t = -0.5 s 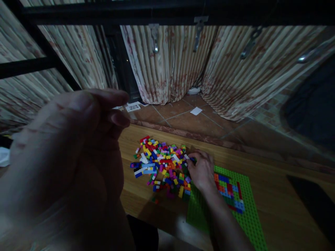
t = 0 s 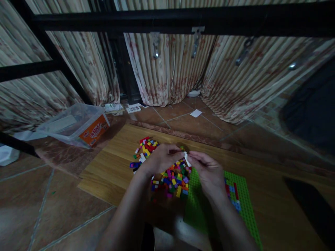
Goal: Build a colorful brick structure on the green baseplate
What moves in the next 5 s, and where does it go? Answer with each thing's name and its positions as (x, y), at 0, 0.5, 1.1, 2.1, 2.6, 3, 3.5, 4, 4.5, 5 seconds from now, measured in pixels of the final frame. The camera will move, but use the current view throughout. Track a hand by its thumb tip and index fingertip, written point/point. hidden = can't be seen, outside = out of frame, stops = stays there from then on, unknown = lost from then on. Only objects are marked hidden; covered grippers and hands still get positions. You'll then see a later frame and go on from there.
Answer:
white toy brick: (187, 160) (179, 164) (210, 169) (219, 199) (220, 200) (221, 202) (222, 204) stops
left hand: (186, 154)/(184, 156) (184, 156)/(181, 160) (207, 167)/(207, 169) (216, 191)/(219, 173) (218, 199)/(217, 172) (217, 196)/(217, 170) (219, 188)/(224, 170) (225, 200)/(224, 177) (228, 203)/(224, 179) (224, 199)/(227, 181)
right hand: (187, 158)/(189, 154) (182, 164)/(182, 160) (212, 173)/(209, 170) (226, 203)/(222, 206) (227, 203)/(225, 210) (228, 201)/(224, 208) (247, 190)/(242, 183) (227, 194)/(232, 177) (226, 196)/(228, 180) unknown

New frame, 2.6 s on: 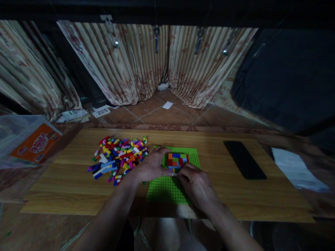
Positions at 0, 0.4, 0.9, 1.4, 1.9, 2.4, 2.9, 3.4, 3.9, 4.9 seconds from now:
yellow toy brick: hidden hidden hidden hidden hidden hidden hidden (106, 144) (174, 166) (185, 179)
left hand: (173, 174)/(173, 152) (173, 172)/(173, 151) (172, 165)/(176, 149) (179, 173)/(179, 155) (181, 175)/(179, 157) (177, 173)/(179, 157) (110, 153)/(108, 146) (119, 146)/(120, 144) (176, 171)/(182, 154) (178, 171)/(180, 151)
right hand: (181, 175)/(179, 181) (182, 174)/(179, 180) (192, 160)/(191, 155) (181, 168)/(187, 154) (182, 170)/(185, 157) unknown

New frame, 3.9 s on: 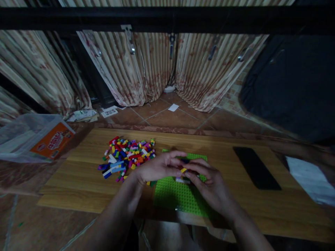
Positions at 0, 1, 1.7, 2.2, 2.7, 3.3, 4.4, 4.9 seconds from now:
yellow toy brick: (184, 170) (194, 184) hidden hidden (199, 186) stops
green baseplate with brick structure: (183, 181) (183, 181) (183, 181) (183, 181) (183, 181) (190, 189) (191, 184) (191, 183)
left hand: (186, 175)/(191, 158) (187, 175)/(188, 154) (193, 181)/(191, 159) (194, 180)/(191, 160) (180, 147)/(183, 150) unknown
right hand: (188, 173)/(181, 170) (198, 184)/(197, 187) (196, 182)/(197, 180) (198, 180)/(198, 178) (200, 160)/(198, 157) (182, 163)/(183, 151) (182, 161)/(183, 155) (181, 161)/(183, 158)

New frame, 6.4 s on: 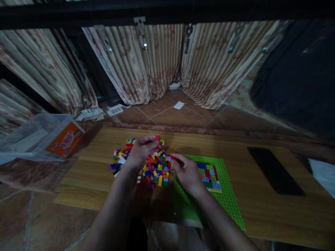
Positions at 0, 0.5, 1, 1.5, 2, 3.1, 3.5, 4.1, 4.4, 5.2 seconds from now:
long red toy brick: (158, 140) (157, 142) (183, 150) (200, 161) (197, 162) stops
small lime green toy brick: hidden hidden hidden hidden hidden hidden hidden (161, 143) (161, 143) (184, 148)
left hand: (163, 143)/(159, 141) (161, 142)/(159, 135) (183, 153)/(182, 149) (190, 157)/(194, 155) (194, 161)/(198, 165) (193, 161)/(197, 166) (196, 161)/(198, 165) (196, 163)/(196, 166) (185, 154)/(185, 156) (165, 145)/(168, 142)
right hand: (170, 160)/(168, 156) (167, 164)/(163, 152) (190, 154)/(185, 150) (209, 162)/(202, 162) (206, 163)/(200, 162) (204, 164)/(200, 165) (203, 163)/(201, 164) (203, 163)/(202, 166) (203, 163)/(201, 164) (203, 160)/(201, 161)

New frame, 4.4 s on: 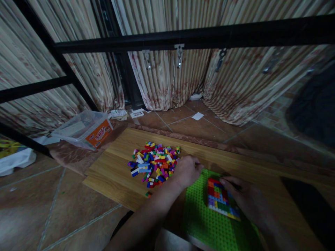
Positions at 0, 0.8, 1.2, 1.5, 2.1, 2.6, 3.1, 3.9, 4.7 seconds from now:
small lime green toy brick: (178, 150) (202, 160) (217, 167) (217, 171) (220, 171) (231, 169) (235, 181) (229, 184) (229, 185)
small yellow and white brick piece: (178, 148) (184, 150) (214, 167) (215, 169) (217, 168) (208, 161) (175, 152) hidden hidden
left hand: (202, 166)/(201, 169) (182, 153)/(185, 151) (214, 169)/(218, 167) (219, 175)/(219, 169) (222, 172)/(218, 170) (211, 164)/(208, 165) (178, 153)/(173, 157) (166, 157)/(162, 156) (169, 152)/(163, 153)
right hand: (222, 180)/(218, 181) (222, 177)/(219, 178) (223, 171)/(219, 165) (220, 171)/(216, 168) (221, 170)/(218, 168) (229, 171)/(227, 165) (233, 183)/(231, 180) (231, 186)/(228, 184) (229, 186)/(227, 187)

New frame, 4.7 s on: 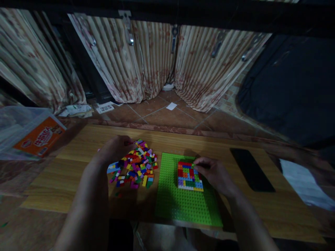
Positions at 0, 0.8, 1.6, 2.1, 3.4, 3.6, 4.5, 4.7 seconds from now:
small lime green toy brick: (193, 165) (193, 164) (192, 165) (196, 165) (202, 169) (203, 169) hidden hidden
small light purple toy brick: hidden hidden hidden hidden (181, 162) (186, 162) (197, 166) (198, 167)
left hand: (138, 146)/(132, 148) (140, 147)/(135, 151) (138, 149)/(140, 151) (149, 168)/(153, 168) (182, 166)/(182, 162) (190, 167)/(188, 163) (190, 160)/(193, 156) (195, 164)/(194, 157)
right hand: (194, 167)/(193, 167) (194, 167)/(191, 166) (193, 166)/(190, 166) (195, 166)/(192, 161) (186, 168)/(182, 159) (188, 167)/(183, 159) (198, 169)/(195, 165) (198, 169)/(195, 165)

